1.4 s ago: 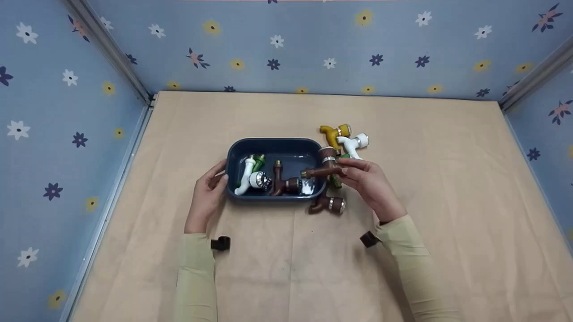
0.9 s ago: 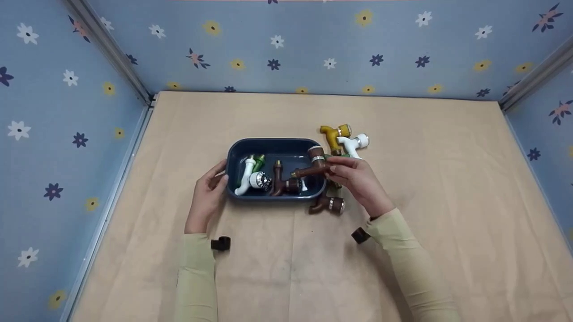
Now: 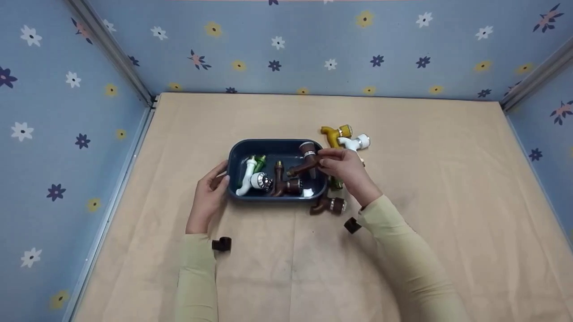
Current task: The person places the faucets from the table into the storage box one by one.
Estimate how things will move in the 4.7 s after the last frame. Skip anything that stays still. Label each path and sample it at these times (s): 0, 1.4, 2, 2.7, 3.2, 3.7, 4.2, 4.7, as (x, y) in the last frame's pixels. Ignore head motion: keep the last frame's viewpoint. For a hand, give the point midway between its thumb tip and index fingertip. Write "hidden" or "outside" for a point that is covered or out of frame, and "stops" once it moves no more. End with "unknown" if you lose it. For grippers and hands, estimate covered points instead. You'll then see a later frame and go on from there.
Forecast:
right hand: (313, 153) (300, 152) (297, 144) (307, 137) (313, 139) (317, 146) (324, 148) (331, 152)

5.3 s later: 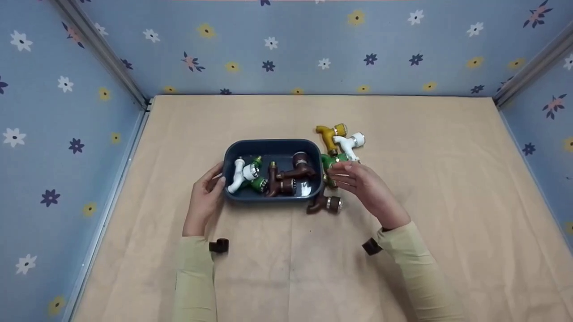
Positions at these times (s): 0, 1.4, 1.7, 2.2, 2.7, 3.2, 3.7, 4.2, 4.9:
brown faucet: (324, 202) (324, 202) (324, 202) (325, 203) (324, 203) (326, 204) (329, 205) (329, 206) (337, 211)
right hand: (332, 163) (335, 185) (334, 185) (330, 193) (328, 198) (330, 197) (333, 197) (336, 198) (343, 203)

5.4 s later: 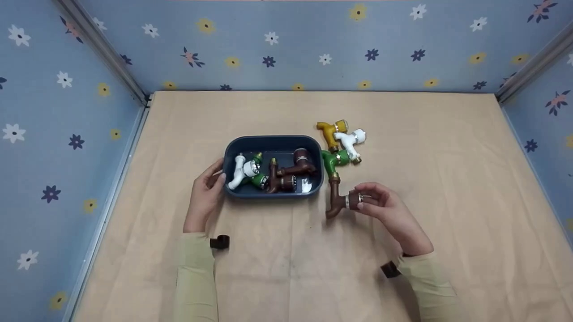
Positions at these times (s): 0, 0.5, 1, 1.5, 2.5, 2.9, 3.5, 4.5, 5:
brown faucet: (341, 200) (333, 192) (325, 184) (315, 177) (301, 173) (297, 173) (292, 172) (280, 175) (279, 175)
right hand: (349, 194) (341, 185) (333, 176) (323, 170) (308, 166) (305, 166) (298, 163) (284, 166) (281, 167)

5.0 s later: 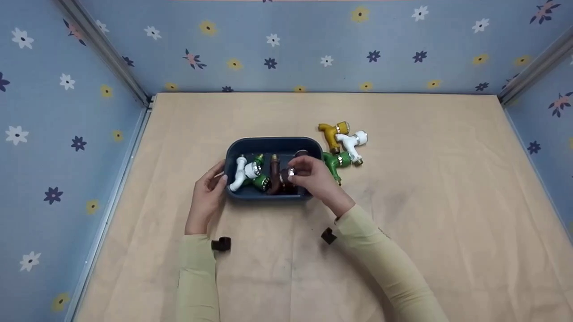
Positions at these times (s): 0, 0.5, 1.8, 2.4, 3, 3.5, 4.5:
right hand: (282, 169) (280, 170) (292, 159) (296, 157) (311, 151) (326, 149) (353, 145)

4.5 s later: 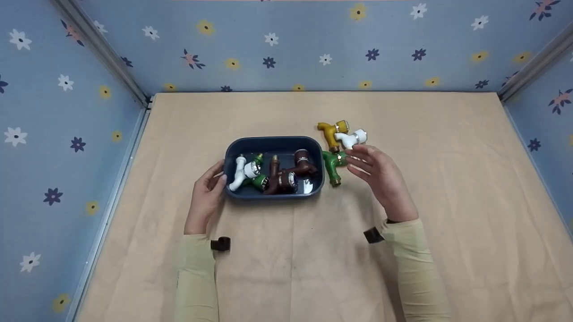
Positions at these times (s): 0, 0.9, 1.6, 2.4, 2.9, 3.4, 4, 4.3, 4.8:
right hand: (353, 144) (377, 147) (380, 143) (376, 135) (372, 126) (366, 125) stops

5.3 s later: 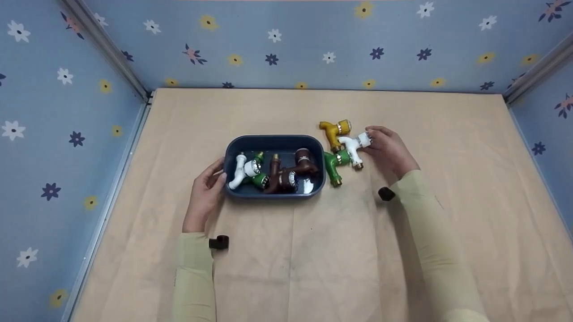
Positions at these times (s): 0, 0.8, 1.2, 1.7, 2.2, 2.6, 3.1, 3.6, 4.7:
white faucet: (355, 145) (361, 151) (366, 153) (369, 158) (369, 155) (355, 151) (335, 149) (321, 157) (303, 165)
right hand: (360, 127) (368, 139) (374, 143) (378, 148) (378, 143) (365, 138) (345, 135) (329, 142) (306, 154)

